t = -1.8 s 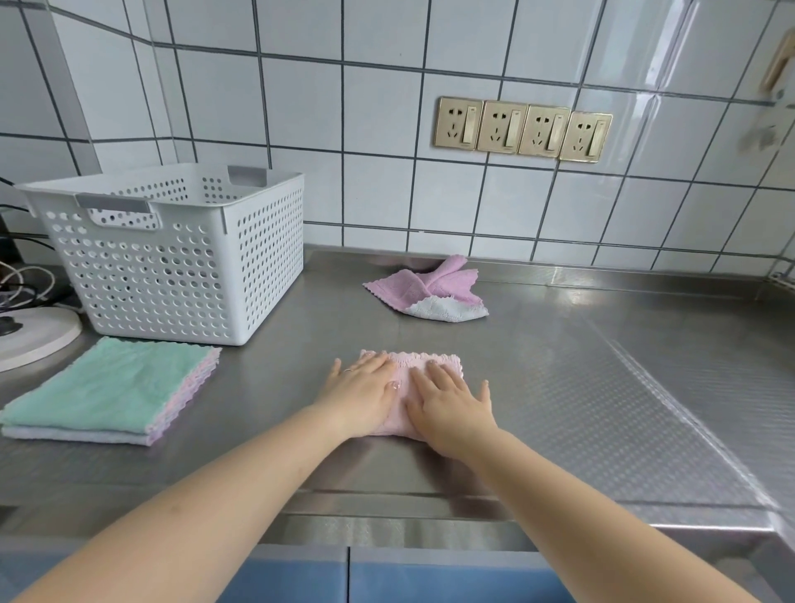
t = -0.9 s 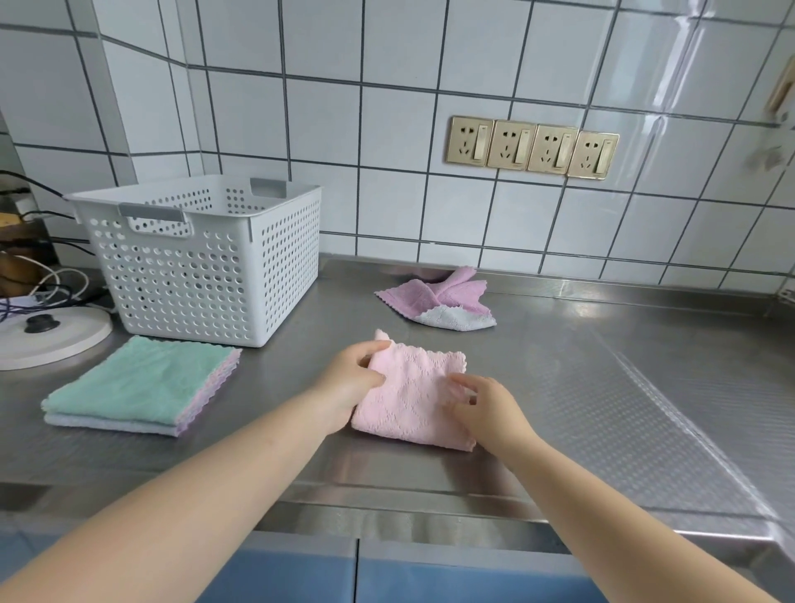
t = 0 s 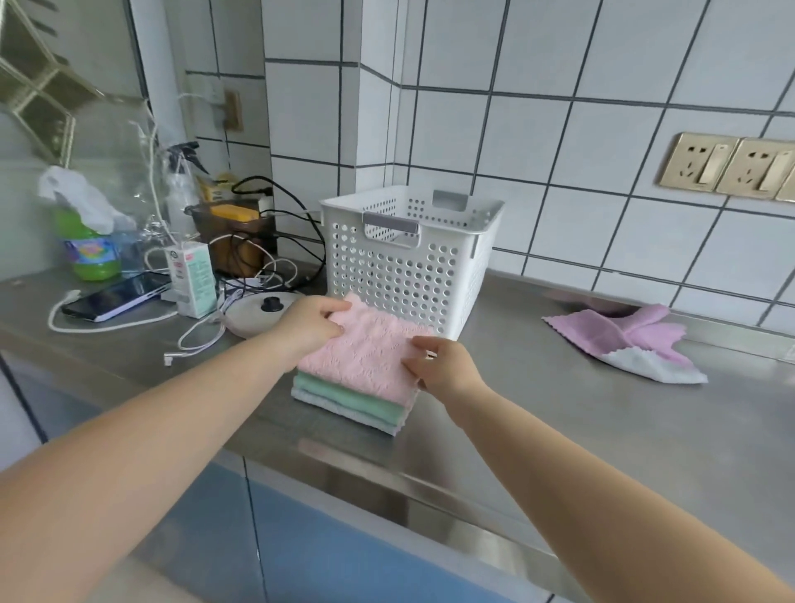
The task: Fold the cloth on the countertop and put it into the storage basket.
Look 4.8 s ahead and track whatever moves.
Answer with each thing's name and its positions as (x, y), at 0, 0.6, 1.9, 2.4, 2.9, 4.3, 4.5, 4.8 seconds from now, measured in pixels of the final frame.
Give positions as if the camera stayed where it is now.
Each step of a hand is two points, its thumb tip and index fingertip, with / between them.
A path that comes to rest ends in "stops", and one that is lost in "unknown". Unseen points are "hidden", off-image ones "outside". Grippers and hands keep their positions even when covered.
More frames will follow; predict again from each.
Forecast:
pink cloth: (369, 349) (372, 371) (336, 358) stops
purple and grey cloth: (629, 341) (629, 341) (620, 338) (614, 336) (656, 327) (675, 339) (668, 415) (667, 448)
left hand: (340, 330)/(348, 301) (355, 331)/(366, 309) (584, 361)/(584, 349) (599, 345)/(597, 349) (617, 329)/(611, 317) (588, 299)/(600, 298) (572, 397)/(591, 403) (570, 439)/(581, 450)
right hand: (407, 359)/(411, 338) (393, 350)/(397, 328) (669, 367)/(657, 355) (643, 356)/(633, 356) (717, 301)/(699, 288) outside outside outside

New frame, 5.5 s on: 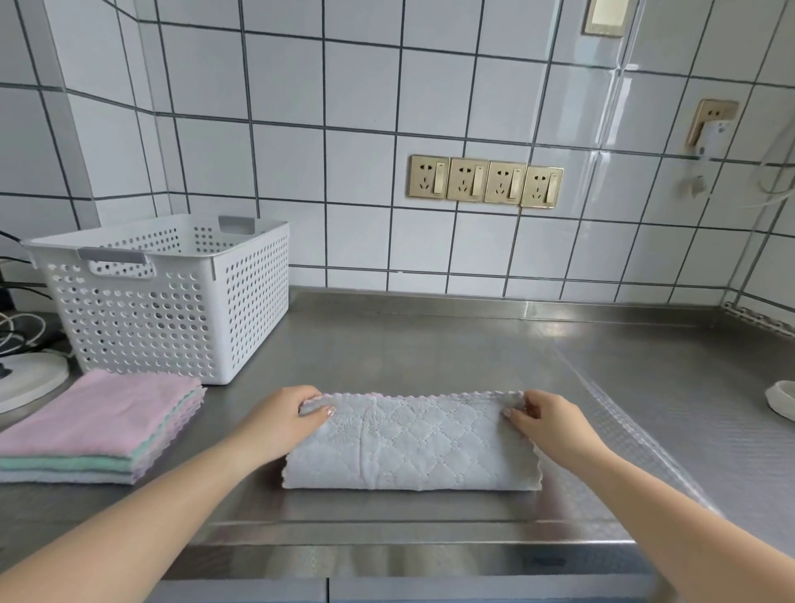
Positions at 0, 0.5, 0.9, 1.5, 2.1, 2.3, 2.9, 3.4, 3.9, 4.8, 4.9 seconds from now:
purple and grey cloth: (412, 441) (408, 436) (407, 434) (416, 437) (404, 436) (406, 452) (402, 478) (406, 481) (402, 398) (401, 416) (402, 418)
left hand: (329, 408)/(310, 421) (338, 401)/(329, 400) (398, 419)/(406, 395) (379, 419)/(373, 391) (401, 466)/(411, 463) (350, 510)/(360, 491) (333, 536)/(386, 473) (337, 526)/(388, 480) (363, 374)/(362, 396) (368, 379)/(358, 358) (378, 381)/(375, 359)
right hand: (508, 412)/(535, 425) (488, 398)/(496, 393) (410, 416)/(403, 396) (458, 426)/(464, 401) (436, 418)/(411, 411) (440, 423)/(425, 420) (463, 553)/(430, 466) (456, 537)/(427, 486) (437, 386)/(444, 410) (436, 376)/(456, 364) (418, 380)/(428, 366)

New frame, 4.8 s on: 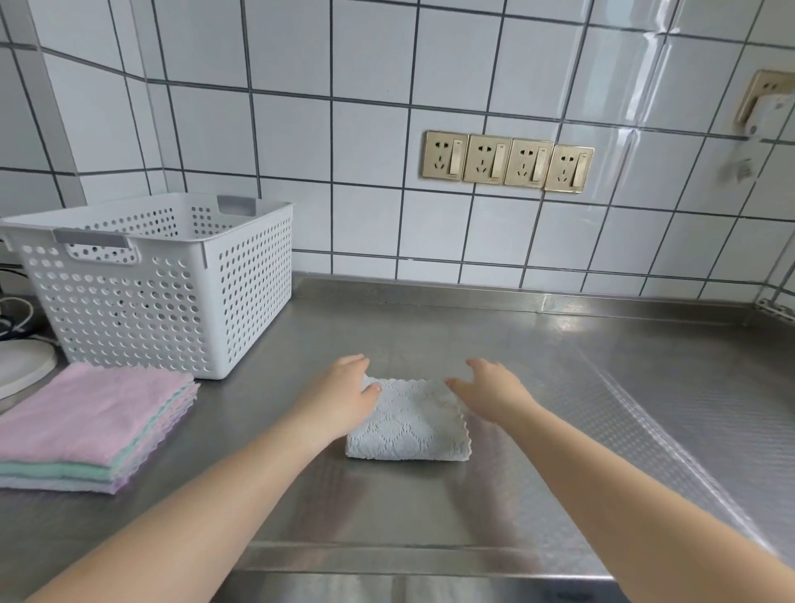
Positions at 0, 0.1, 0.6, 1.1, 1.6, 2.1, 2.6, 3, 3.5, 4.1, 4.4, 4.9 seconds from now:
pink cloth: (91, 414) (91, 414) (91, 414) (91, 414) (91, 414) (91, 414) (91, 414) (91, 414) (91, 414) (75, 450) (95, 433) (325, 403)
purple and grey cloth: (409, 420) (410, 423) (400, 421) (401, 424) (378, 413) (133, 380) (79, 392) (73, 403) (91, 411) (82, 405) (97, 390) (321, 360)
stack of folded cloths with a green one: (68, 475) (68, 475) (68, 475) (68, 475) (68, 475) (68, 475) (68, 475) (68, 475) (68, 475) (71, 465) (93, 452) (324, 419)
left hand: (374, 379)/(364, 355) (385, 382)/(382, 356) (390, 409)/(379, 379) (353, 409)/(342, 368) (333, 395)/(301, 352) (90, 368)/(84, 325) (31, 387)/(37, 353) (34, 341)/(64, 318) (97, 390)/(112, 364) (70, 382)/(53, 403) (88, 370)/(97, 397) (289, 356)/(299, 363)
right hand: (448, 377)/(470, 364) (428, 382)/(439, 365) (402, 409)/(410, 386) (434, 425)/(444, 398) (418, 408)/(427, 394) (195, 380)/(195, 355) (138, 397)/(140, 374) (131, 363)/(139, 342) (112, 409)/(141, 382) (151, 386)/(165, 404) (159, 385)/(174, 404) (355, 358)/(352, 373)

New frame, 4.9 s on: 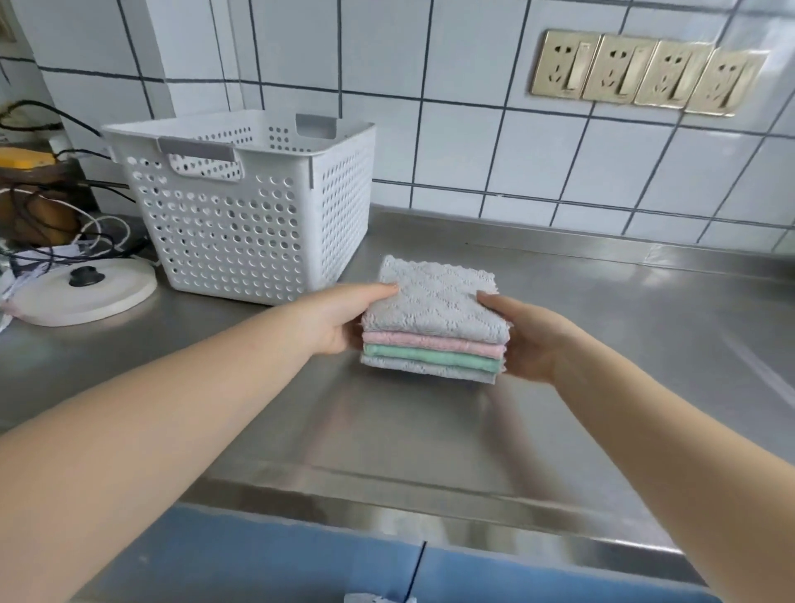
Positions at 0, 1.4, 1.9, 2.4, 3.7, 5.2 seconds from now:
pink cloth: (434, 343) (402, 107) (278, 106) (283, 177) (279, 192) (279, 192)
purple and grey cloth: (436, 298) (401, 79) (290, 86) (295, 156) (297, 168) (264, 131)
stack of folded cloths with a green one: (432, 359) (401, 115) (273, 110) (280, 183) (280, 187) (280, 204)
left hand: (398, 292)/(404, 300) (350, 75)/(358, 102) (260, 73)/(268, 96) (264, 151)/(264, 159) (290, 157)/(288, 148) (190, 182)/(217, 160)
right hand: (468, 300)/(457, 315) (445, 65)/(429, 103) (311, 81)/(329, 108) (311, 162)/(321, 172) (324, 128)/(328, 149) (235, 212)/(235, 215)

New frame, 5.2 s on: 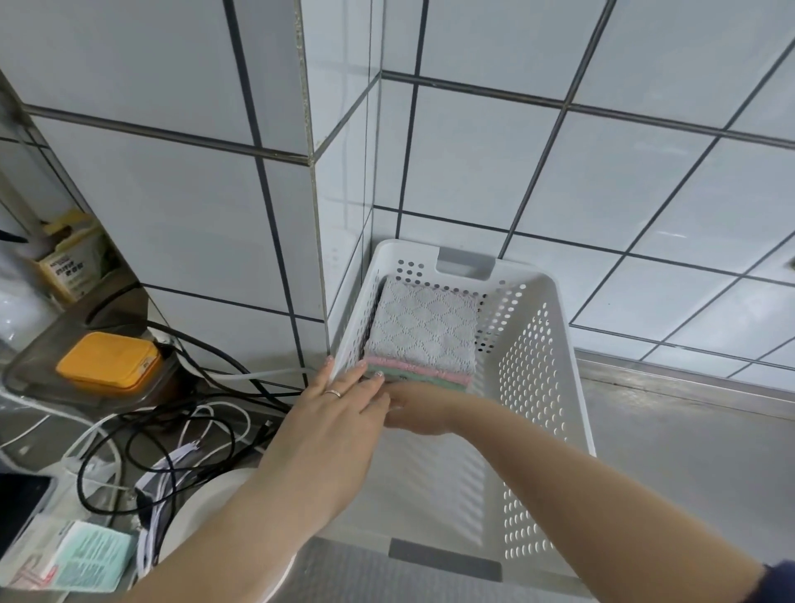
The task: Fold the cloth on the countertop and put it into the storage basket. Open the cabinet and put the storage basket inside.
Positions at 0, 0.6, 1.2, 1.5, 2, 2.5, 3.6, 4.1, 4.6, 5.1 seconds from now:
stack of folded cloths with a green one: (419, 378) (415, 381) outside outside outside outside outside outside hidden hidden
white perforated storage basket: (447, 429) (447, 429) (447, 429) (449, 423) (491, 477) outside outside outside outside hidden
left hand: (353, 452)/(381, 408) (391, 445)/(387, 389) (368, 396)/(359, 328) (344, 444)/(358, 397) (352, 511)/(403, 462) outside outside unknown
right hand: (377, 416)/(366, 395) (448, 337)/(451, 353) (504, 346)/(527, 310) (566, 446)/(605, 405) (652, 589)/(614, 532) outside unknown

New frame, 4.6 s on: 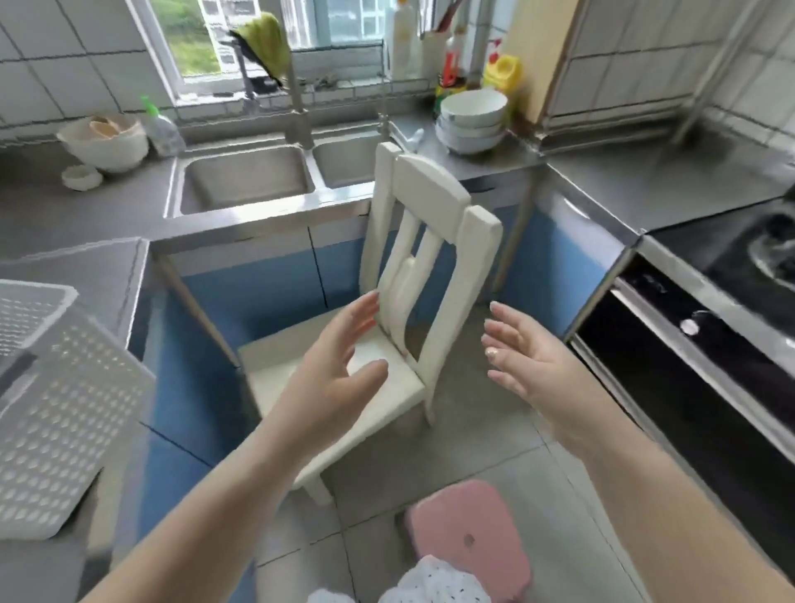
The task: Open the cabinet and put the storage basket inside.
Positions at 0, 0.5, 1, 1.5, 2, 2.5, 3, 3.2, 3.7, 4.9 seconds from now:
left hand: (377, 362)/(378, 288) outside unknown
right hand: (481, 350)/(481, 298) outside unknown

